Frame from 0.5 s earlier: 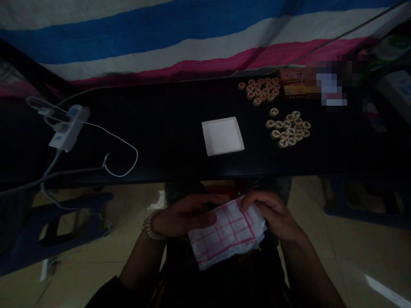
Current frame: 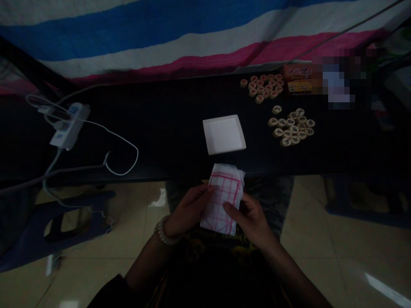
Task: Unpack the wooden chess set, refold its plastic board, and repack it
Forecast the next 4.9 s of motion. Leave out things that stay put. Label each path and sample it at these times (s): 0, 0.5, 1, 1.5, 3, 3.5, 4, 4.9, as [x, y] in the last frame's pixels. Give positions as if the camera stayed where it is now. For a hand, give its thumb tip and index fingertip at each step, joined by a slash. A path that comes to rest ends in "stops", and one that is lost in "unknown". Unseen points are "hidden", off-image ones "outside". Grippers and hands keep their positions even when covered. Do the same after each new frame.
white plastic chess board sheet with red grid: [223, 199] [232, 212] [232, 216] [227, 202] [211, 180] [214, 184] [219, 193] [219, 193]
left hand: [217, 188]/[223, 196] [219, 203]/[227, 200] [218, 199]/[225, 202] [223, 204]/[226, 197] unknown
right hand: [223, 204]/[220, 199] [239, 203]/[235, 204] [246, 201]/[233, 205] [233, 199]/[229, 196] [220, 207]/[212, 194] [231, 206]/[224, 201] [222, 193]/[221, 181] [227, 205]/[217, 203]

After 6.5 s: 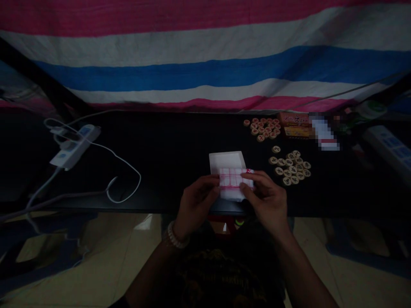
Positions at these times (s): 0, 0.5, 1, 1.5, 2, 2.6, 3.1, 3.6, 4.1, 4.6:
white plastic chess board sheet with red grid: [235, 184] [226, 196] [231, 203] [238, 225] [234, 222] [230, 217] [238, 214] [229, 215] [233, 205] [231, 200]
left hand: [222, 189]/[222, 185] [211, 183]/[218, 183] [221, 191]/[224, 191] [231, 226]/[224, 196] [227, 225]/[230, 213] [222, 207]/[227, 205] [231, 217]/[232, 217] [225, 208]/[230, 206] [229, 202]/[227, 194] [225, 199]/[225, 193]
right hand: [241, 184]/[240, 178] [228, 218]/[213, 214] [238, 226]/[239, 210] [242, 224]/[242, 211] [241, 222]/[240, 209] [235, 230]/[239, 216] [247, 213]/[245, 213] [237, 213]/[234, 209] [239, 205]/[237, 197] [237, 203]/[236, 193]

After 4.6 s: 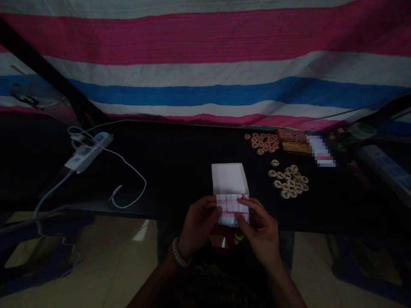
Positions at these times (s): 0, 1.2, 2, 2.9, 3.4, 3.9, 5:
white plastic chess board sheet with red grid: [232, 210] [224, 177] [225, 177] [233, 178] [235, 178] [227, 187] [234, 181]
round wooden chess piece, black character: [272, 173] [272, 173] [272, 173] [270, 172] [255, 175] [217, 170] [218, 168]
round wooden chess piece, black character: [275, 163] [275, 163] [275, 163] [275, 163] [275, 163] [275, 163] [224, 169]
left hand: [226, 208]/[225, 203] [215, 184]/[218, 179] [215, 185]/[220, 179] [220, 190]/[221, 177] [219, 187]/[220, 177] [217, 184]/[213, 171] [216, 183]/[215, 173]
right hand: [237, 213]/[237, 203] [232, 182]/[229, 171] [233, 185]/[230, 174] [268, 178]/[266, 172] [255, 177]/[252, 172] [222, 175]/[214, 169] [225, 175]/[221, 174]

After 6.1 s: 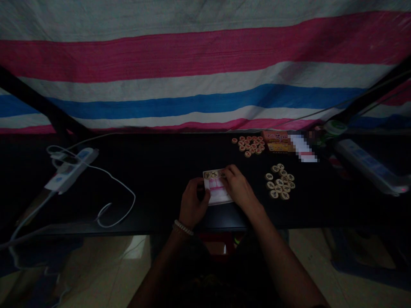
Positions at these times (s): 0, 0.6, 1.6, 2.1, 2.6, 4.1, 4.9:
round wooden chess piece, black character: [269, 177] [264, 177] [230, 174] stops
round wooden chess piece, black character: [270, 185] [270, 185] [270, 185] [270, 185] [261, 186] [209, 181] [209, 181]
right hand: [224, 178]/[218, 175] [261, 177]/[259, 174] [234, 177]/[231, 172] [239, 181]/[237, 175] [259, 186]/[258, 181] [231, 185]/[228, 179] [272, 183]/[271, 178]

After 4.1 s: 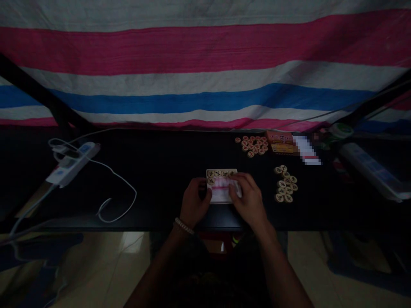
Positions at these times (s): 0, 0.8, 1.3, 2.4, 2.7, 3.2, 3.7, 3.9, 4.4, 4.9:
round wooden chess piece, black character: hidden [278, 182] [257, 178] [219, 180] stops
round wooden chess piece, black character: hidden hidden hidden [256, 194] [226, 180] stops
round wooden chess piece, black character: hidden hidden hidden [279, 190] [279, 190] [274, 189] [234, 178] stops
round wooden chess piece, black character: [288, 198] [288, 198] [288, 198] [288, 198] [288, 198] [288, 198] [288, 198] [288, 198] [286, 197] [215, 188]
right hand: [234, 185]/[231, 179] [274, 184]/[274, 179] [256, 182]/[255, 179] [254, 195]/[253, 193] [226, 185]/[223, 182] [272, 193]/[269, 186] [236, 186]/[230, 180] [236, 184]/[232, 178] [281, 198]/[283, 197] [217, 194]/[212, 191]

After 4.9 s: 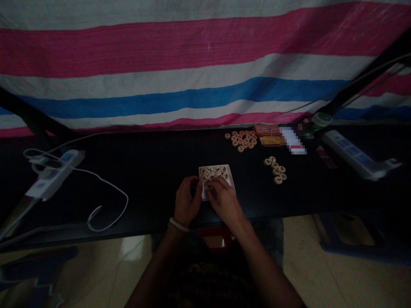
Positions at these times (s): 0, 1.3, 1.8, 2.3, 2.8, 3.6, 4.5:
round wooden chess piece, black character: [278, 180] [213, 185] stops
round wooden chess piece, black character: [283, 176] [283, 176] [282, 175] [253, 185] [219, 183] stops
round wooden chess piece, black character: [276, 172] [276, 172] [276, 172] [276, 172] [276, 172] [235, 186] [227, 182]
right hand: [210, 190]/[205, 188] [216, 190]/[212, 185] [275, 179]/[283, 172] [251, 186]/[253, 183] [233, 186]/[232, 179] [235, 189]/[234, 184] [276, 174]/[277, 172]

